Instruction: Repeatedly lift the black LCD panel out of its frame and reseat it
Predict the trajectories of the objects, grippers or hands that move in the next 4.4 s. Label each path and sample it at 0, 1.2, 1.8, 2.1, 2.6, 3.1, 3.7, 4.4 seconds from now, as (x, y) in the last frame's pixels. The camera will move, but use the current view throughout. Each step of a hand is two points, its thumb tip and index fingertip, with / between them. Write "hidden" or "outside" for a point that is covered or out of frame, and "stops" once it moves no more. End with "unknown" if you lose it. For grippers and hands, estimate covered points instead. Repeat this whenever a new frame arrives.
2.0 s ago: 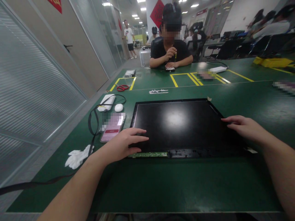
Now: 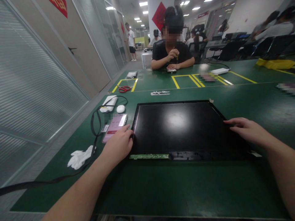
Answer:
black LCD panel: (184, 126) (184, 126) (185, 125) (184, 123) (183, 123) (182, 121) (182, 122) (184, 116)
left hand: (131, 137)/(134, 134) (131, 138)/(137, 128) (130, 135)/(138, 126) (133, 129)/(134, 119) (137, 130)/(133, 121) (140, 127)/(139, 121) (142, 130)/(141, 120) (139, 130)/(138, 114)
right hand: (229, 127)/(224, 124) (229, 126)/(222, 121) (230, 127)/(223, 123) (230, 127)/(224, 123) (230, 127)/(224, 123) (231, 127)/(224, 123) (231, 127)/(223, 123) (230, 118)/(227, 119)

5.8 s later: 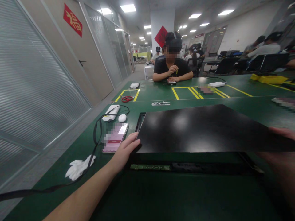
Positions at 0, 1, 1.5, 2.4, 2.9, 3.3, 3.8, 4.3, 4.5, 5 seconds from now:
black LCD panel: (205, 129) (244, 122) (260, 119) (255, 119) (230, 116) (202, 130) (177, 130) (179, 133) stops
left hand: (141, 139)/(146, 133) (152, 172)/(155, 145) (152, 176)/(158, 145) (153, 177)/(158, 147) (139, 137)/(139, 130) (134, 136)/(139, 127) (129, 137)/(132, 120) (135, 140)/(135, 124) (136, 140)/(135, 125) (138, 141)/(137, 127)

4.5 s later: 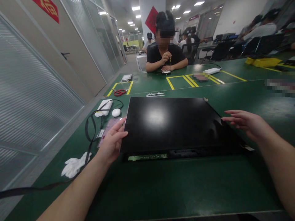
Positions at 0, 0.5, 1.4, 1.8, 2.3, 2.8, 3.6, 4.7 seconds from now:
left hand: (130, 133)/(129, 118) (132, 133)/(130, 119) (134, 135)/(132, 121) (135, 135)/(133, 121) (135, 136)/(133, 122) (135, 136)/(133, 122) (139, 135)/(133, 122) (137, 132)/(135, 121)
right hand: (230, 117)/(226, 114) (230, 116)/(226, 115) (222, 120)/(221, 119) (221, 120)/(221, 120) (222, 120)/(222, 120) (222, 119)/(221, 120) (219, 124)/(217, 121) (220, 124)/(217, 121)

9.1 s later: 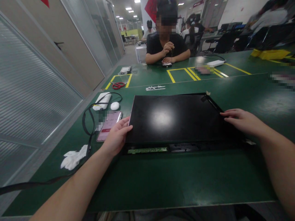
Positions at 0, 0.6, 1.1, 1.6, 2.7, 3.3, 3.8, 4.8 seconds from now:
left hand: (135, 128)/(134, 117) (135, 128)/(133, 120) (135, 131)/(136, 123) (135, 134)/(136, 125) (135, 133)/(139, 128) (135, 133)/(139, 128) (135, 134)/(139, 128) (131, 132)/(135, 125)

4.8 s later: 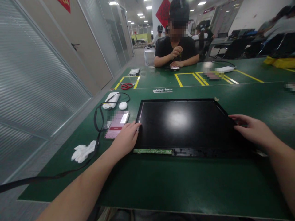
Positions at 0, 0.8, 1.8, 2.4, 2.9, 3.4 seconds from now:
left hand: (137, 131)/(142, 126) (140, 129)/(141, 120) (148, 133)/(145, 120) (147, 132)/(144, 124) (144, 130)/(141, 124) (145, 130)/(142, 120)
right hand: (235, 126)/(229, 119) (235, 125)/(231, 118) (235, 125)/(231, 119) (233, 125)/(229, 119) (231, 125)/(228, 119) (231, 120)/(229, 117)

